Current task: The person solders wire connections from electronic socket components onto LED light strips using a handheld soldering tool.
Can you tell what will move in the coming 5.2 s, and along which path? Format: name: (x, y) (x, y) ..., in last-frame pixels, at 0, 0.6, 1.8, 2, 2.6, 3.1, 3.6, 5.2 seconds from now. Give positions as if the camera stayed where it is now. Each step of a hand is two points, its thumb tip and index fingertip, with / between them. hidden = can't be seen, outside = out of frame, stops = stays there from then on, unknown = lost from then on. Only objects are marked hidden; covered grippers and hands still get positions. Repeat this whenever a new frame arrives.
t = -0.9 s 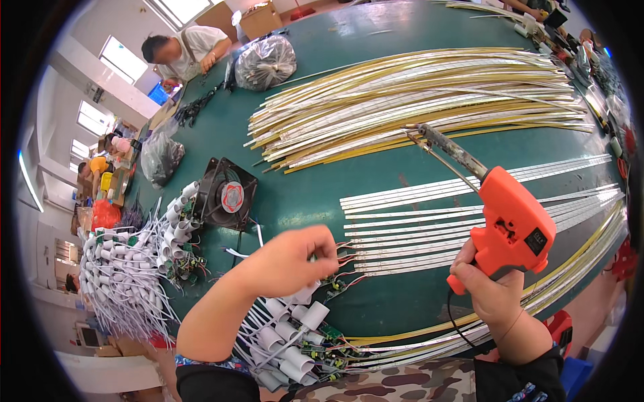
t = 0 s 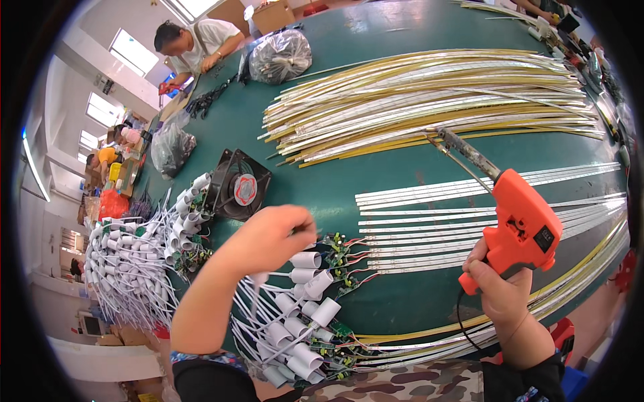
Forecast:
orange soldering gun: (519, 216) (490, 229) (440, 263) (440, 264) (455, 259) (473, 252) (473, 250) (450, 255)
left hand: (311, 242)/(306, 240) (349, 233)/(347, 231) (352, 232)/(346, 233) (351, 232)/(346, 233) (350, 234)/(346, 235) (348, 235)/(345, 233) (350, 230)/(353, 226) (351, 230)/(352, 222)
right hand: (473, 265)/(479, 245) (462, 281)/(461, 244) (435, 300)/(434, 264) (435, 299)/(437, 262) (442, 296)/(442, 265) (461, 292)/(461, 255) (461, 292)/(461, 252) (444, 288)/(441, 258)

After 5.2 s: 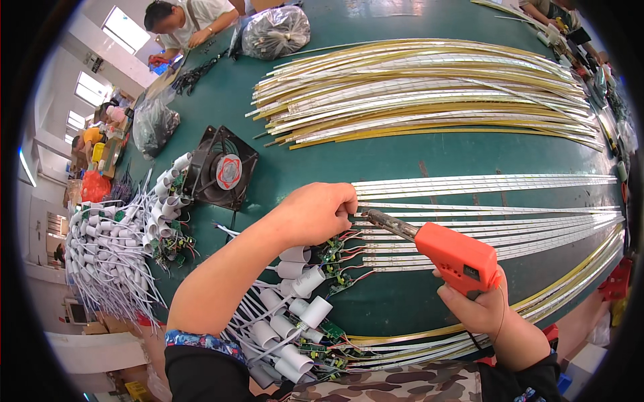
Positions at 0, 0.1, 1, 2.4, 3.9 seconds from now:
orange soldering gun: (453, 255) (453, 256) (460, 252) (444, 259) (473, 245)
right hand: (444, 290)/(443, 258) (445, 291)/(444, 257) (448, 294)/(453, 254) (438, 295)/(438, 264) (460, 286)/(463, 248)

